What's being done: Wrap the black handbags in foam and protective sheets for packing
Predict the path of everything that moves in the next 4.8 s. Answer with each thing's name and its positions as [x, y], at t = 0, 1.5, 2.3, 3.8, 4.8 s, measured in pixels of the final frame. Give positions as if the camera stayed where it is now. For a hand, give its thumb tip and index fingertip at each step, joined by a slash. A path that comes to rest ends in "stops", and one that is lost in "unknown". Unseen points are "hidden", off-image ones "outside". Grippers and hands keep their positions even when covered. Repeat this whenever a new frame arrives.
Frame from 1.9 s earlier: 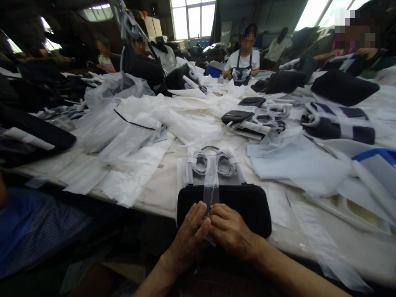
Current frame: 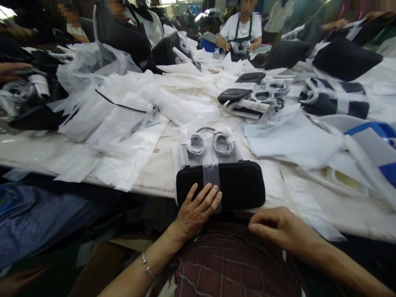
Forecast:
black handbag with coiled wrapped straps: [220, 183] [217, 155] [215, 140] [216, 181] [214, 182]
translucent wrapping strip: [211, 173] [229, 179] [243, 222] [219, 221] [213, 185]
left hand: [209, 205]/[221, 197] [212, 175]/[216, 168] [192, 137]/[203, 127] [208, 212]/[224, 199] [207, 204]/[221, 197]
right hand: [247, 223]/[246, 226] [260, 188]/[251, 189] [257, 260]/[258, 259] [219, 184]/[205, 173] [222, 219]/[220, 220]

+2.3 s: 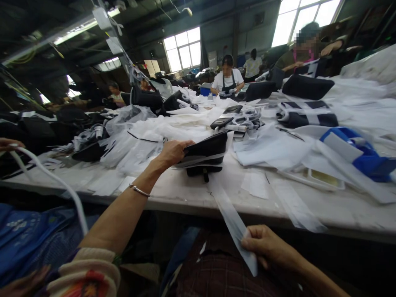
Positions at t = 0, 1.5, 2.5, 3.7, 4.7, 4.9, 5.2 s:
black handbag with coiled wrapped straps: [205, 153] [208, 185] stops
translucent wrapping strip: [230, 214] [212, 216] [207, 189] [205, 180] [203, 174] [204, 176] [205, 177]
left hand: [187, 151]/[194, 145] [204, 211]/[214, 197] [203, 204]/[213, 197] unknown
right hand: [240, 241]/[247, 249] [211, 187]/[200, 178] [217, 217]/[215, 219] [209, 206]/[205, 207] [205, 169]/[205, 175] [206, 170]/[207, 174] [204, 171]/[207, 171]

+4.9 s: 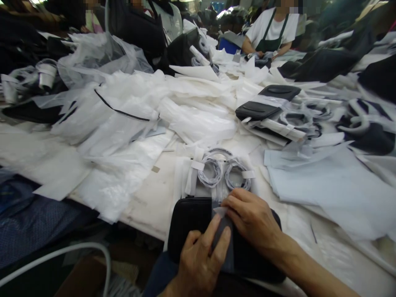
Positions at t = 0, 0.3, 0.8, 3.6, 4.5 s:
left hand: [217, 245]/[225, 233] [223, 259]/[233, 241] [226, 252]/[234, 232] unknown
right hand: [226, 205]/[226, 212] [221, 202]/[226, 205] [221, 195]/[223, 191] outside [332, 251]/[341, 252]

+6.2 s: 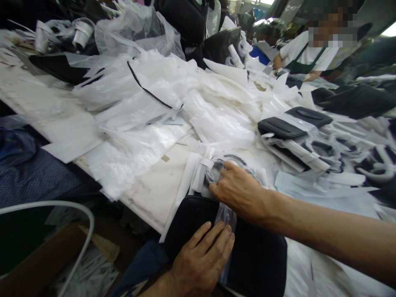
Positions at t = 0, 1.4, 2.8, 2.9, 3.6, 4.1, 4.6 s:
translucent wrapping strip: [226, 219] [227, 228] [225, 245] [225, 245] [225, 245] hidden hidden
left hand: [223, 260]/[236, 241] [226, 265]/[240, 245] [185, 208]/[184, 192] [181, 199]/[174, 179] [214, 167]/[210, 154] [245, 176]/[233, 174] [238, 152]/[233, 153]
right hand: [222, 194]/[221, 197] [240, 242]/[225, 223] [260, 228]/[271, 203] [268, 224]/[278, 200] [286, 257]/[279, 231] [288, 232]/[277, 226] [291, 217]/[283, 210]

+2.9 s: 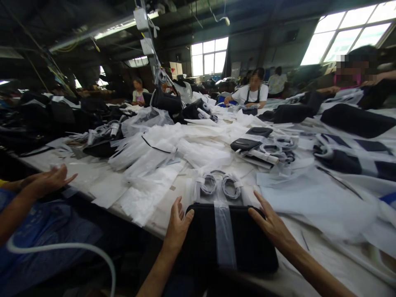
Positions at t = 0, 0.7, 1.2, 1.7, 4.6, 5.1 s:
left hand: [189, 209]/[182, 198] [201, 177]/[200, 173] [225, 179]/[220, 182] [221, 168]/[220, 170] stops
right hand: [251, 208]/[254, 191] [267, 226]/[263, 213] [262, 207]/[257, 208] [262, 197]/[256, 195] [295, 160]/[301, 160] [304, 146]/[305, 147]

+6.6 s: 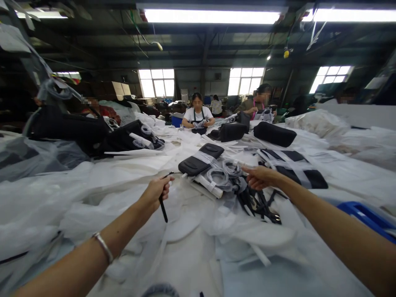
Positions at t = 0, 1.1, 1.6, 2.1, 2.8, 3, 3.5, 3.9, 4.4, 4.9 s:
stack of wrapped black handbags: [210, 168] [210, 162] [246, 154] [278, 146] stops
thin black strap with tag: [163, 202] [176, 171] [211, 156] [199, 193] outside outside outside outside hidden hidden
left hand: [174, 177]/[173, 179] [180, 162]/[181, 158] [221, 141]/[224, 142] [215, 189]/[210, 197] outside outside [151, 295]/[157, 282] [136, 265]/[146, 250] outside/[170, 276] outside
right hand: [239, 169]/[246, 179] [236, 171]/[236, 171] unknown

